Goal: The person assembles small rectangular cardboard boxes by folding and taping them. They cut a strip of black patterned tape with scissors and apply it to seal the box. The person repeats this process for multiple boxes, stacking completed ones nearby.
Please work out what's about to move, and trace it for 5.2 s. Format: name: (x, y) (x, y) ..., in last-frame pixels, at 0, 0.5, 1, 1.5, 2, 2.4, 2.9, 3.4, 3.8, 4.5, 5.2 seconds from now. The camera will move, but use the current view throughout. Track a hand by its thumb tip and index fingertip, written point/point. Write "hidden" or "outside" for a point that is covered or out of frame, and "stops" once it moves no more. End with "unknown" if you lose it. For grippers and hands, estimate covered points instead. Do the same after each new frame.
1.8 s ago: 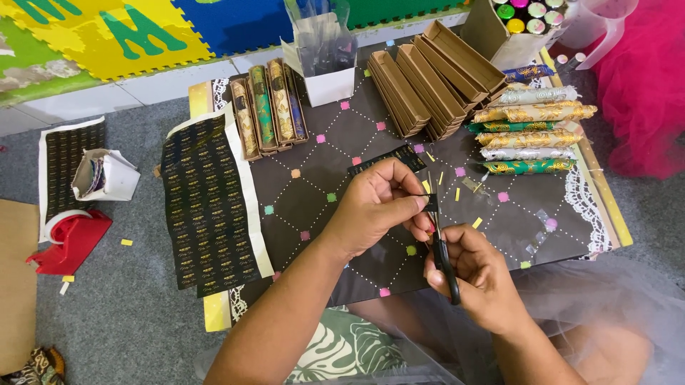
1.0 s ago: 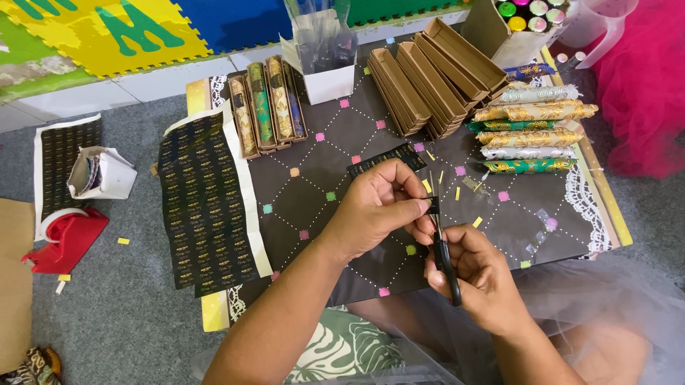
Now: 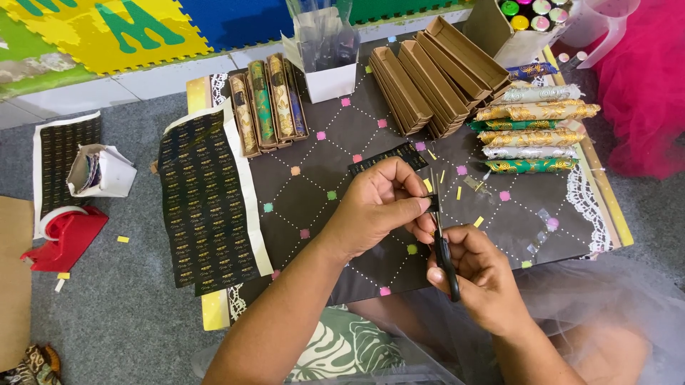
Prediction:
black-handled scissors: (440, 240) (440, 239) (441, 236) (488, 200) (483, 204) (481, 205) (472, 204) (475, 199) (480, 197) stops
small black sticker label: (431, 201) (431, 200) (431, 200) (420, 180) (410, 176) (413, 187) (416, 191) (417, 192) (448, 228) (442, 234) (446, 228)
left hand: (429, 201)/(417, 196) (429, 201)/(416, 195) (428, 201)/(414, 195) (418, 187)/(422, 166) (407, 180)/(404, 181) (409, 189)/(399, 188) (411, 190)/(403, 194) (411, 192)/(405, 196) (443, 232)/(431, 228) (442, 241)/(439, 231) (441, 233)/(438, 222)
right hand: (431, 274)/(436, 246) (431, 271)/(436, 247) (432, 272)/(439, 248) (490, 232)/(505, 209) (491, 234)/(497, 210) (490, 234)/(497, 213) (476, 232)/(494, 221) (484, 225)/(484, 218) (451, 235)/(449, 236) (451, 234)/(448, 242) (451, 235)/(450, 230)

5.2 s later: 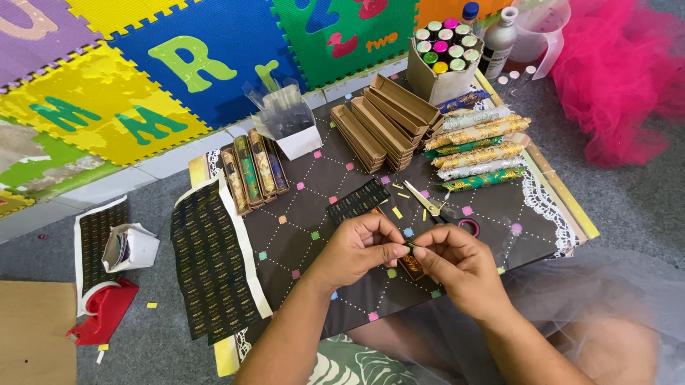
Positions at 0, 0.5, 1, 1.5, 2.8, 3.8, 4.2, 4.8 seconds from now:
small black sticker label: (410, 246) (441, 223) (457, 223) (458, 223) (414, 244) stops
small cut sheet of black labels: (359, 201) (363, 197) (360, 191) (315, 171) (318, 178) stops
left hand: (404, 251)/(400, 243) (358, 207)/(359, 198) (344, 210)/(347, 197) (333, 217)/(345, 186) (412, 250)/(407, 244) (407, 242)/(407, 241) (411, 241)/(412, 229) (411, 241)/(411, 236)
right hand: (417, 251)/(416, 248) (453, 229)/(453, 221) (470, 230)/(469, 220) (467, 229)/(468, 212) (424, 251)/(423, 242) (421, 248)/(422, 236) (417, 246)/(419, 231) (419, 242)/(417, 231)

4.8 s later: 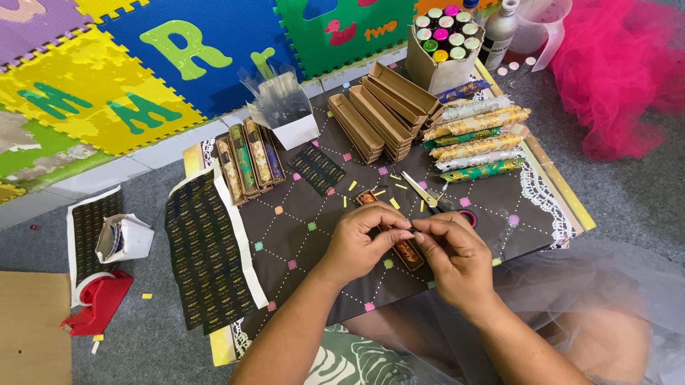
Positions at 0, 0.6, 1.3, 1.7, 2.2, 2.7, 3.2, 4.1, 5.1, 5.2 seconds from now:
small black sticker label: (413, 231) (413, 232) (438, 219) (420, 230) (404, 240) stops
cardboard box with red and gold cone: (392, 232) (392, 232) (392, 235) (414, 252) (417, 255) (415, 253) (413, 250) (416, 248) (411, 245) (411, 246)
left hand: (410, 232)/(410, 227) (408, 234)/(409, 225) (353, 215)/(376, 193) (376, 228)/(388, 218) (386, 234)/(395, 224) (384, 232)/(394, 227) (386, 234)/(393, 228) (388, 232)/(394, 228) (387, 231)/(386, 236) (388, 231)/(387, 234)
right hand: (418, 233)/(416, 222) (424, 238)/(425, 230) (447, 226)/(438, 214) (427, 242)/(422, 231) (411, 243)/(411, 238) (412, 244)/(409, 239) (415, 243)/(415, 237) (426, 234)/(417, 237) (411, 241)/(406, 236) (410, 240)/(404, 235)

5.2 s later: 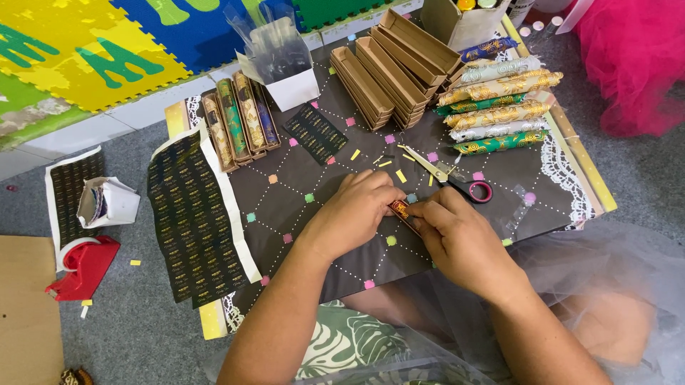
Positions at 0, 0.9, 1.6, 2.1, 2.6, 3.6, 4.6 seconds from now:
small black sticker label: (411, 217) (417, 214) (397, 208) (385, 199) (387, 196) hidden hidden
cardboard box with red and gold cone: (415, 225) (422, 220) (414, 215) (406, 206) stops
left hand: (392, 208)/(390, 212) (392, 213)/(394, 207) (371, 213)/(371, 200) (360, 206)/(364, 189) (369, 202)/(391, 188) (368, 200)/(377, 210) (369, 208)/(375, 189)
right hand: (416, 219)/(410, 214) (435, 216)/(429, 205) (441, 239)/(440, 211) (445, 226)/(442, 207) (445, 225)/(442, 204) (445, 224)/(442, 204) (444, 229)/(446, 206)

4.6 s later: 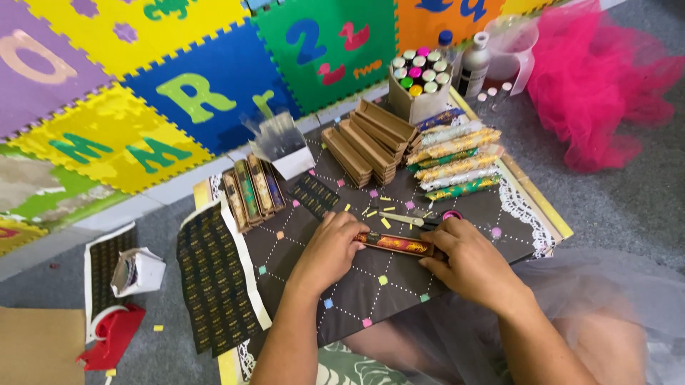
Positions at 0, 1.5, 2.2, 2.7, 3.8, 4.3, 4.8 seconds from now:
clear plastic box cover: hidden hidden hidden hidden (257, 121) (269, 119) (270, 80)
left hand: (361, 249)/(365, 232) (352, 240)/(357, 226) (356, 222)/(346, 206) (318, 190)/(312, 180) (254, 111)/(266, 87) (251, 118)/(274, 112) (212, 78)/(222, 85)
right hand: (426, 261)/(426, 241) (467, 210)/(464, 205) (466, 208)/(460, 198) (464, 206)/(460, 198) (459, 207)/(456, 200) stops

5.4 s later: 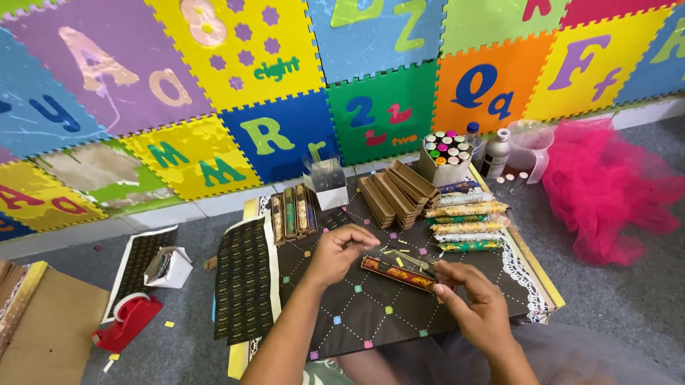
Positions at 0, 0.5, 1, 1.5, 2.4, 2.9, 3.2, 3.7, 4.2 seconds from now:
clear plastic box cover: (404, 258) (401, 264) (396, 267) (396, 270) stops
left hand: (367, 243)/(375, 243) (366, 254)/(374, 252) (360, 275)/(374, 251) (365, 272)/(374, 251) (373, 269)/(377, 262) (373, 267)/(377, 265) (372, 267)/(377, 264) (375, 281)/(380, 268) (373, 277)/(379, 268)
right hand: (437, 288)/(438, 267) (427, 283)/(425, 273) (427, 280)/(428, 273) (422, 284)/(420, 277) (420, 285)/(421, 284) (419, 287)/(419, 283) stops

